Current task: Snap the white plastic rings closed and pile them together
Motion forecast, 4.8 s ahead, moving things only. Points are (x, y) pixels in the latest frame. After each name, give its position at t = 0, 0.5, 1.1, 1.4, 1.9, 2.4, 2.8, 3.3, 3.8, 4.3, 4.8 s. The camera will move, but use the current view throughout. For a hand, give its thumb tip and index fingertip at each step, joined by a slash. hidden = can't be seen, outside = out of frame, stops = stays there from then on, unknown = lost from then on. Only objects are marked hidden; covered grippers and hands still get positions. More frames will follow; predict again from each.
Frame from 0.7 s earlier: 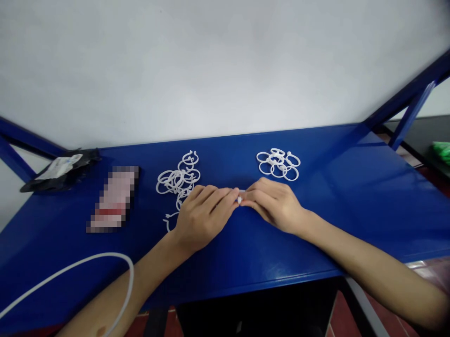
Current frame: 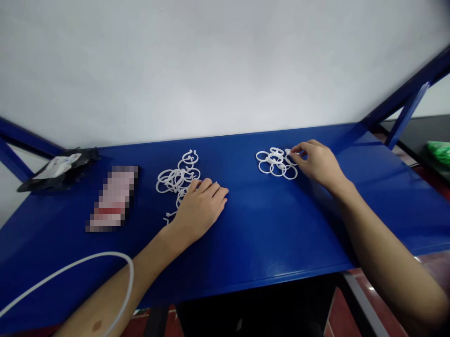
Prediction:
white plastic ring: (223, 192) (224, 187) (237, 191) (235, 196) (239, 194) (239, 199) (242, 211) (243, 208) (243, 210) (276, 168) (299, 167)
left hand: (225, 196)/(226, 192) (230, 197)/(235, 194) (232, 198)/(235, 196) (230, 194)/(234, 184) (231, 195)/(237, 190) (236, 199)/(238, 200) (237, 209)/(242, 209) (237, 206)/(241, 208) (238, 208)/(242, 213) (229, 196)/(220, 189) (218, 196)/(223, 190)
right hand: (292, 153)/(292, 154) (295, 148)/(290, 147) (245, 206)/(238, 205) (241, 202)/(239, 196) (247, 198)/(244, 197) (241, 202)/(241, 201) (245, 213)/(243, 220) (244, 211)/(243, 214) (245, 212)/(244, 217) (273, 173)/(269, 173) (291, 167)/(293, 168)

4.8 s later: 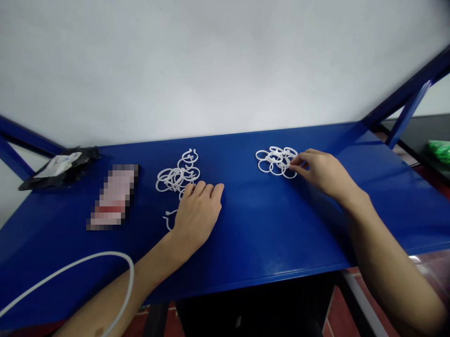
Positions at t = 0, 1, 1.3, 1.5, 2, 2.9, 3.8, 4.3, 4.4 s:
white plastic ring: hidden (219, 200) (229, 205) (232, 203) (243, 197) (283, 165) (292, 159) stops
left hand: (217, 194)/(222, 189) (220, 196)/(227, 197) (224, 193)/(222, 197) (226, 193)/(224, 198) (237, 200)/(241, 195) (220, 190)/(212, 179) (201, 185)/(206, 175) (233, 200)/(239, 198) (236, 206)/(244, 204)
right hand: (291, 166)/(292, 167) (308, 157)/(305, 157) (287, 162)/(279, 156) (251, 203)/(242, 193) (247, 205)/(244, 202) (281, 166)/(275, 164) (292, 158)/(290, 154) (247, 201)/(235, 182) (246, 203)/(233, 192)

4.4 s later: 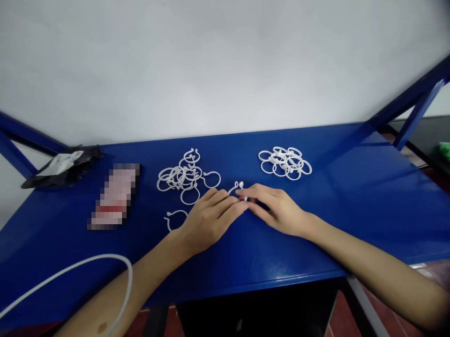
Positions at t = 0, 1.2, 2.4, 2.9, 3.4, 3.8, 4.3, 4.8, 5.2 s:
white plastic ring: (238, 192) (242, 203) (273, 173) stops
white plastic ring: (212, 180) (212, 180) (212, 180) (234, 185) (244, 199) (244, 204) (244, 211) (259, 177) (276, 163)
left hand: (239, 208)/(246, 206) (240, 202)/(243, 201) (220, 190)/(217, 189) (232, 196)/(233, 197) (238, 201)/(238, 199) (241, 204)/(244, 205) (238, 205)/(246, 211) (230, 189)/(227, 175) (206, 178)/(204, 175)
right hand: (249, 206)/(236, 193) (249, 207)/(247, 208) (276, 167)/(279, 168) (263, 183)/(262, 182) (250, 200)/(247, 197) (252, 206)/(240, 206) (253, 211)/(245, 213) (264, 178)/(263, 175) (281, 156)/(284, 160)

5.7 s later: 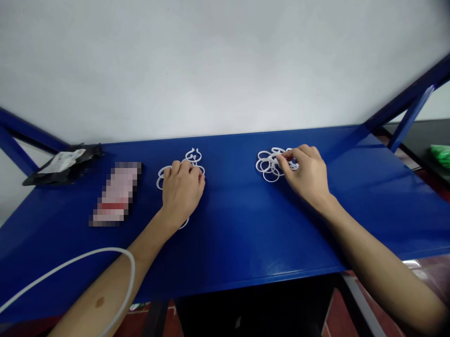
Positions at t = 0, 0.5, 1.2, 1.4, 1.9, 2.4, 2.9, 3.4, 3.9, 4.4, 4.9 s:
white plastic ring: (265, 166) (255, 169) stops
white plastic ring: hidden (233, 184) (239, 194) (241, 192) (246, 192) (241, 203) (250, 193) (274, 158) (264, 168) stops
white plastic ring: hidden (229, 182) (232, 195) (230, 193) (219, 187) (217, 185) (217, 185) (219, 186) (220, 183) (239, 194) (241, 205)
left hand: (203, 174)/(200, 177) (231, 192)/(231, 193) (234, 194)/(232, 187) (235, 197)/(231, 197) (230, 191)/(226, 188) (235, 198)/(237, 204) (240, 198)/(236, 195) (225, 191)/(221, 186) (223, 188)/(220, 191) (235, 193)/(236, 199) (235, 203)/(237, 214)
right hand: (279, 157)/(282, 160) (246, 196)/(243, 189) (244, 195)/(241, 195) (247, 193)/(242, 189) (251, 190)/(250, 190) (251, 205)/(246, 210) (256, 188)/(251, 187) (271, 157)/(272, 156) (268, 161)/(270, 163) (246, 195)/(243, 196) (244, 209)/(243, 214)

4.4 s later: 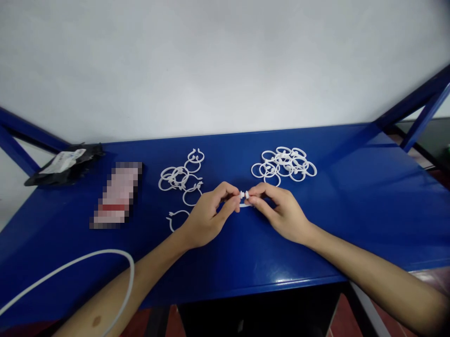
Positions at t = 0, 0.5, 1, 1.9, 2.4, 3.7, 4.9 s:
white plastic ring: (243, 199) (244, 211) (272, 156) (267, 157) (267, 157) (267, 157) hidden
white plastic ring: hidden hidden hidden (219, 185) (236, 194) (237, 208) (269, 150)
white plastic ring: hidden hidden hidden (218, 188) (232, 197) (225, 197) (227, 199)
left hand: (238, 197)/(239, 203) (238, 207)/(240, 218) (207, 184)/(206, 180) (216, 189)/(227, 178) (227, 193)/(234, 183) (226, 187)/(229, 190) (225, 190)/(227, 189)
right hand: (250, 199)/(247, 200) (248, 214)/(246, 219) (272, 152)/(272, 156) (237, 199)/(231, 179) (238, 197)/(235, 195) (242, 205)/(236, 206) (275, 147)/(282, 150)

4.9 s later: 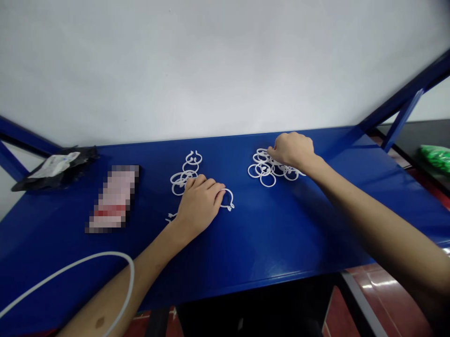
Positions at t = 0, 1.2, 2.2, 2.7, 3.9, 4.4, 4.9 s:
white plastic ring: (226, 198) (245, 205) (284, 177) (283, 184) stops
white plastic ring: hidden hidden hidden hidden (247, 198) (244, 206) (260, 193)
left hand: (224, 190)/(225, 189) (240, 201)/(240, 205) (201, 182)/(203, 176) (195, 178)/(196, 173) (237, 197)/(242, 198) (240, 204)/(244, 208) (228, 194)/(230, 191)
right hand: (270, 148)/(277, 151) (250, 205)/(244, 205) (286, 172)/(275, 171) (285, 172)/(274, 167) (252, 203)/(243, 198) (249, 211)/(238, 207) (267, 188)/(254, 183)

